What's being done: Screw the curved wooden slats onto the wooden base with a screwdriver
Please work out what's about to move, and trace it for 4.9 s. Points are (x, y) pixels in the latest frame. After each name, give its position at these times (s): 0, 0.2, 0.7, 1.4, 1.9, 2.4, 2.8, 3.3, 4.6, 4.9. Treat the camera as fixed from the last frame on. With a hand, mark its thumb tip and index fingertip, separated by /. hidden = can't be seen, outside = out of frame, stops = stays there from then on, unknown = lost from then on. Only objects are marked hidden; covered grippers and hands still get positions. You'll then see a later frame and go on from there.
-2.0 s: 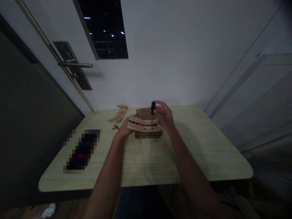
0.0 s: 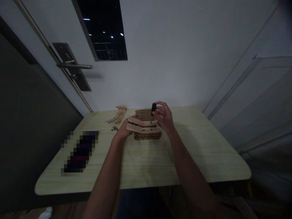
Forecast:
black-handled screwdriver: (153, 111) (153, 111) (153, 111) (153, 111) (154, 110) (154, 110) (153, 110) (162, 104) (152, 111) (152, 112)
left hand: (142, 128)/(141, 122) (142, 128)/(141, 122) (142, 127)/(140, 122) (141, 127)/(140, 122) (127, 114)/(129, 112) (139, 121)/(140, 121) (147, 125)/(146, 126) (149, 125)/(147, 124) stops
right hand: (152, 112)/(155, 104) (152, 112)/(155, 104) (151, 113)/(155, 105) (152, 112)/(155, 105) (152, 112)/(157, 104) (152, 112)/(156, 103) (152, 112)/(155, 103) (162, 106)/(169, 97) (151, 113)/(153, 104) (151, 113)/(153, 104)

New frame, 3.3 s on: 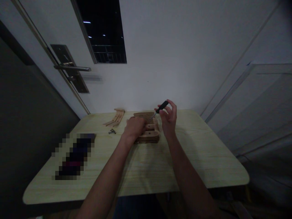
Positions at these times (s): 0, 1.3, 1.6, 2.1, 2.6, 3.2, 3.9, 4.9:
black-handled screwdriver: (161, 108) (151, 115) stops
right hand: (161, 110)/(167, 101) (150, 116)/(151, 107) (150, 116)/(151, 108) (152, 115)/(151, 108) (150, 116)/(148, 109) (151, 115)/(150, 108) stops

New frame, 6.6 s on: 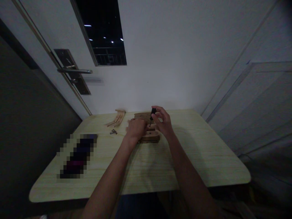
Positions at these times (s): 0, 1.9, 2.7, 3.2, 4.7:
black-handled screwdriver: (152, 115) (152, 114) (151, 115) (150, 114) (146, 111)
wooden base with curved slats: (146, 130) hidden hidden (144, 130) (140, 127)
small metal screw: (150, 126) (150, 126) (150, 126) (149, 126) (145, 122)
right hand: (152, 115)/(152, 108) (151, 115)/(152, 107) (152, 115)/(152, 108) (151, 114)/(150, 107) (142, 113)/(143, 109)

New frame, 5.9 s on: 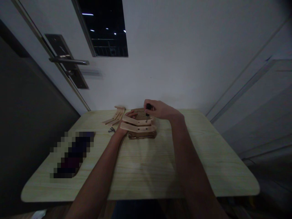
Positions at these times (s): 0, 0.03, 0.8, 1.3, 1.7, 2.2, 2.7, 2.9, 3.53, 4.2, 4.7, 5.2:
left hand: (134, 118)/(136, 115) (134, 118)/(136, 115) (134, 118)/(137, 115) (134, 118)/(137, 115) (134, 118)/(137, 115) (135, 119)/(137, 115) (134, 118)/(137, 115) (135, 119)/(137, 115) (135, 118)/(137, 115) (134, 119)/(136, 115) (127, 111)/(131, 109) (130, 115)/(134, 114)

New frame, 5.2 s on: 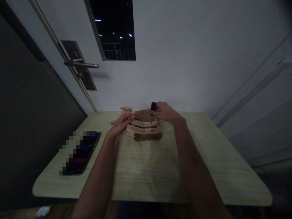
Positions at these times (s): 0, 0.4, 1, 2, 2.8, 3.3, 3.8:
black-handled screwdriver: (153, 109) (153, 109) (154, 104) (162, 117) (120, 131) (126, 130) (136, 120)
left hand: (135, 117)/(139, 116) (135, 116)/(139, 119) (135, 117)/(137, 119) (133, 119)/(135, 116) (114, 136)/(116, 134) (122, 133)/(125, 132) (121, 122)/(123, 122)
right hand: (147, 111)/(153, 116) (147, 110)/(154, 117) (147, 105)/(153, 111) (158, 118)/(156, 117) (115, 133)/(113, 129) (120, 133)/(119, 130) (128, 123)/(130, 118)

